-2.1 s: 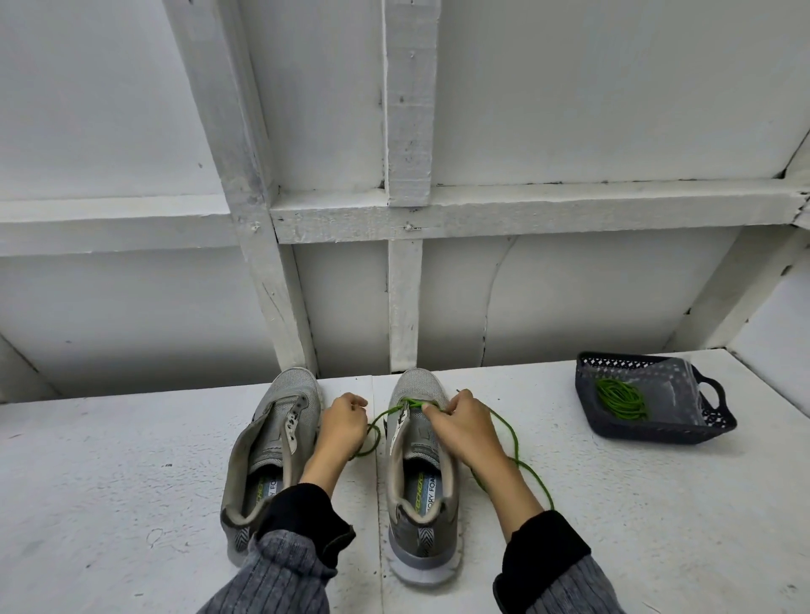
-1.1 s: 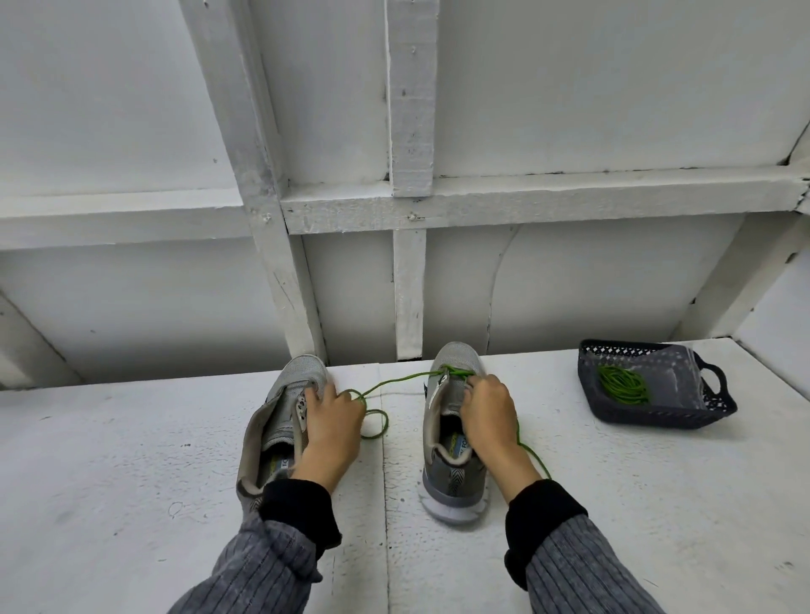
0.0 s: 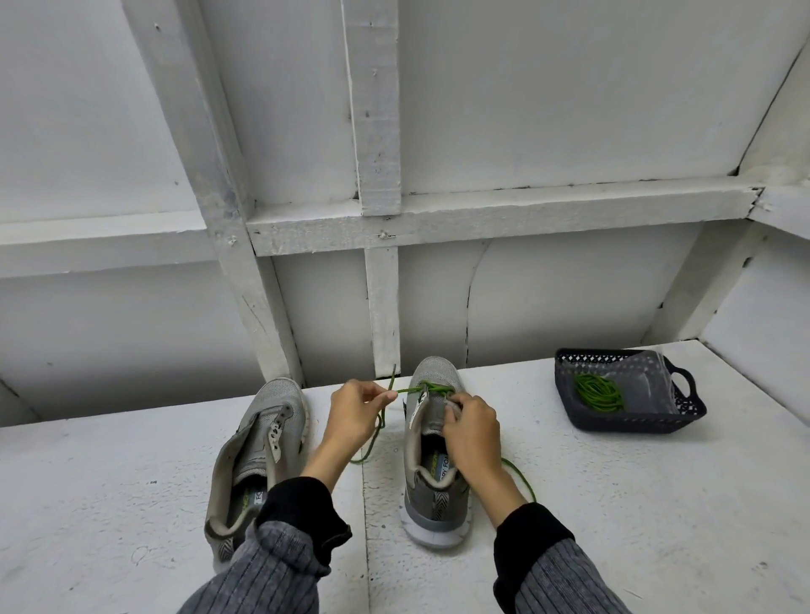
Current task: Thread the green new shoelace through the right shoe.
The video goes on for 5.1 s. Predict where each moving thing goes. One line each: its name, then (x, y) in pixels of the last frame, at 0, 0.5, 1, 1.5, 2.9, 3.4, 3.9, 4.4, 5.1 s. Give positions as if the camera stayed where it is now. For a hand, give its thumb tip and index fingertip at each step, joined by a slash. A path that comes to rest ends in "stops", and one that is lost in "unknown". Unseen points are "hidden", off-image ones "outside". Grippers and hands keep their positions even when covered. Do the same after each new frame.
gray right sneaker: (435, 453) (422, 472) stops
green shoelace: (425, 389) (406, 404) (415, 405) (416, 404) (403, 409) (405, 409) (406, 408) stops
left hand: (395, 389)/(393, 398) (397, 386)/(400, 390) (418, 414)/(415, 418) (423, 409)/(419, 414) (407, 424)/(380, 396) (405, 424)/(380, 396) (406, 426)/(381, 396) (407, 427)/(381, 396) (423, 418)/(385, 397)
right hand: (453, 402)/(451, 396) (439, 414)/(430, 426) (439, 419)/(431, 411) (435, 411)/(426, 409) (434, 412)/(434, 423) (437, 413)/(430, 418) (428, 357)/(434, 369) (426, 369)/(422, 377) (438, 414)/(443, 429)

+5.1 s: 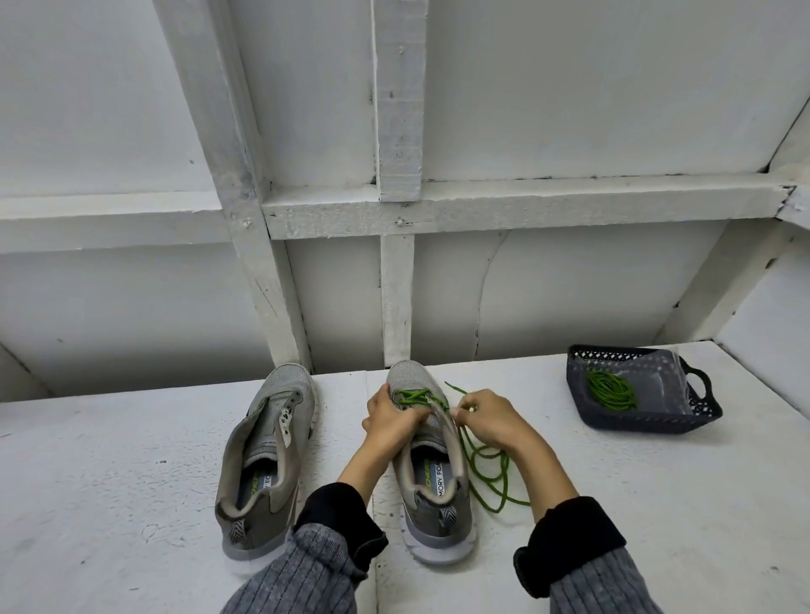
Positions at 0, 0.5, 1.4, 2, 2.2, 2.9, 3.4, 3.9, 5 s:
gray right sneaker: (430, 463) (429, 463) (419, 450) (418, 452) (419, 455) (417, 455) (421, 455) stops
green shoelace: (423, 399) (430, 398) (415, 396) (398, 393) (395, 393) (390, 396) (410, 393) (419, 394) (420, 393)
left hand: (434, 409)/(395, 387) (400, 404)/(394, 370) (388, 408)/(390, 390) (381, 409)/(382, 407) (379, 420)/(385, 410) (381, 413)/(387, 406) (369, 390)/(376, 391) (384, 394)/(386, 406) (375, 378)/(381, 395)
right hand: (450, 406)/(454, 421) (470, 414)/(475, 437) (462, 390)/(459, 385) (408, 383)/(407, 387) (407, 396)/(402, 399) (399, 401)/(398, 393) (418, 414)/(430, 399) (433, 408)/(440, 407) (432, 409)/(439, 410)

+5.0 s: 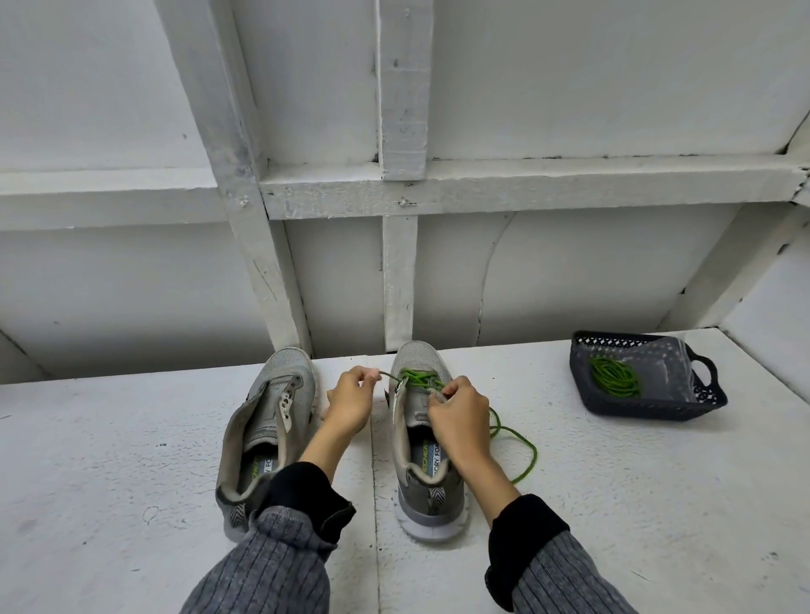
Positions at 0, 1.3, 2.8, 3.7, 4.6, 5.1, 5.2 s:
gray right sneaker: (427, 442) (427, 442) (427, 442) (427, 443) (452, 433) (462, 432) (462, 432)
green shoelace: (421, 379) (422, 376) (424, 380) (421, 379) (439, 371) (453, 371) (452, 371)
left hand: (376, 363)/(382, 380) (386, 358)/(392, 370) (412, 388)/(405, 391) (393, 378)/(395, 391) (368, 415)/(369, 400) (357, 411)/(366, 381) (354, 407)/(356, 391)
right hand: (434, 395)/(441, 396) (456, 369)/(461, 382) (526, 352)/(517, 374) (446, 389)/(441, 396) (471, 381)/(472, 386) (477, 388)/(477, 384) (477, 389)/(476, 386)

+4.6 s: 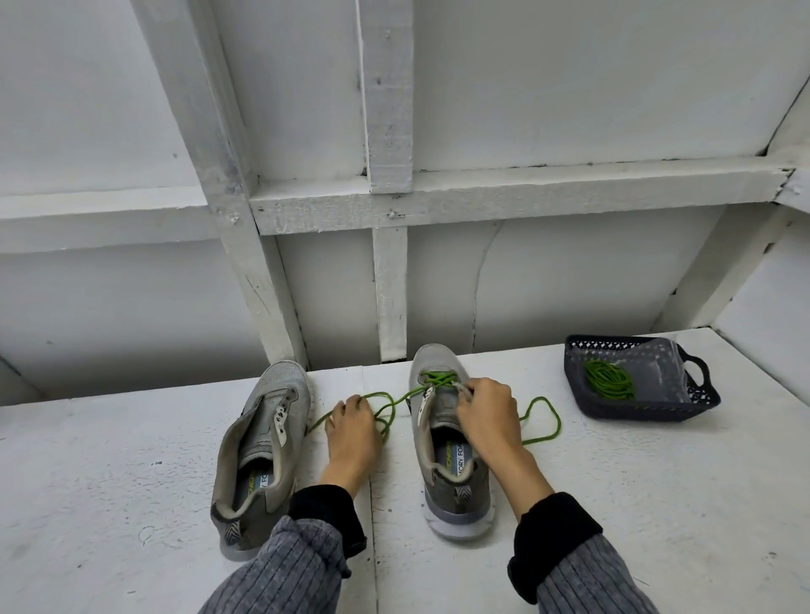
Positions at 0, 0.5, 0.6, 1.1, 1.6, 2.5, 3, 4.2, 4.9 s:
gray right sneaker: (448, 442) (458, 441) (458, 440) (456, 443) (433, 447) stops
left hand: (364, 426)/(365, 411) (352, 423)/(362, 392) (349, 418)/(352, 403) (366, 360)/(371, 347) (415, 384)/(418, 381) (446, 393)/(445, 392) (433, 398)/(437, 395) (425, 394)/(405, 375) (421, 394)/(408, 379)
right hand: (465, 389)/(466, 393) (471, 396)/(471, 392) (471, 397)/(470, 394) (467, 394)/(464, 409) (454, 388)/(452, 411) (457, 387)/(445, 408) (454, 395)/(447, 393) (461, 387)/(455, 395) (449, 395)/(462, 419)

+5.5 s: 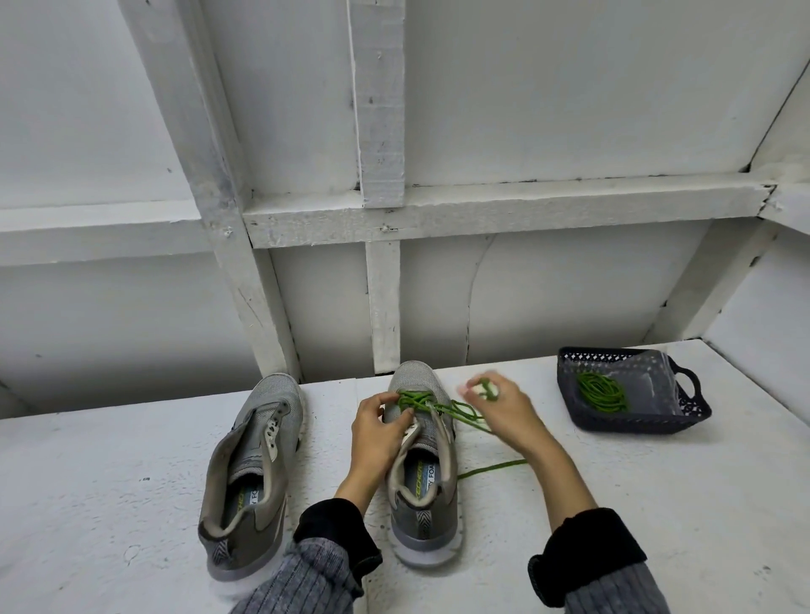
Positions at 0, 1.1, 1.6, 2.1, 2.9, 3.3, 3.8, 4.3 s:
gray right sneaker: (423, 465) (412, 459) (399, 453) stops
green shoelace: (425, 403) (425, 396) (411, 395) (410, 396) (410, 395) (408, 395) (396, 391) (388, 391)
left hand: (410, 409)/(401, 395) (407, 396)/(408, 396) (377, 419)/(385, 395) (374, 411)/(385, 392) (373, 410)/(385, 393) (375, 410)/(384, 396) (377, 397)/(383, 403) (367, 406)/(376, 406)
right hand: (459, 385)/(466, 393) (446, 413)/(440, 421) (461, 395)/(445, 435) (457, 451)/(448, 449) (509, 447)/(507, 429) (473, 433)/(468, 432) (409, 391)/(404, 393) (390, 394)/(390, 393)

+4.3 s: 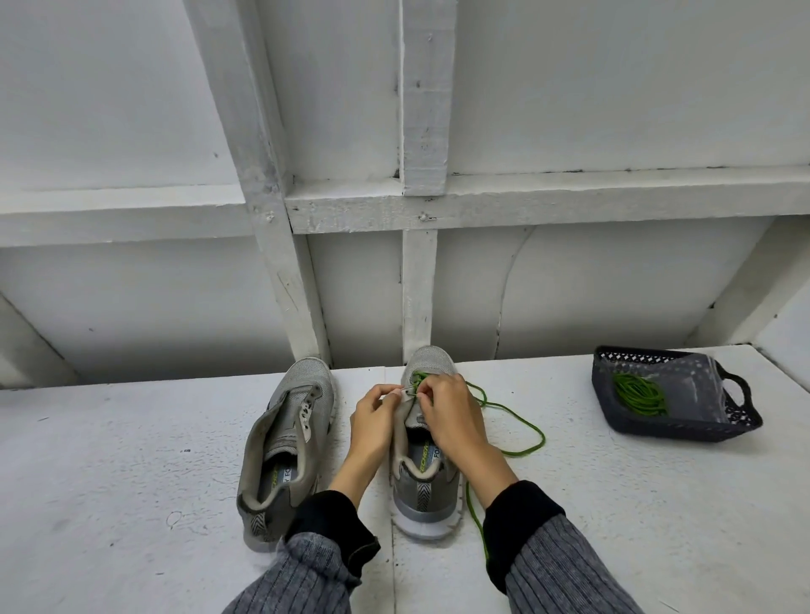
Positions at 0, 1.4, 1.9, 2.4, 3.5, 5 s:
green shoelace: (419, 381) (433, 385) stops
left hand: (397, 394)/(406, 395) (405, 384)/(398, 392) (333, 354)/(338, 354) (410, 382)/(414, 383) (414, 385)/(410, 399) (407, 389)/(407, 406)
right hand: (421, 384)/(420, 383) (445, 405)/(456, 398) (457, 404)/(463, 393) (453, 402)/(464, 388) (456, 405)/(462, 406) (468, 400)/(463, 404)

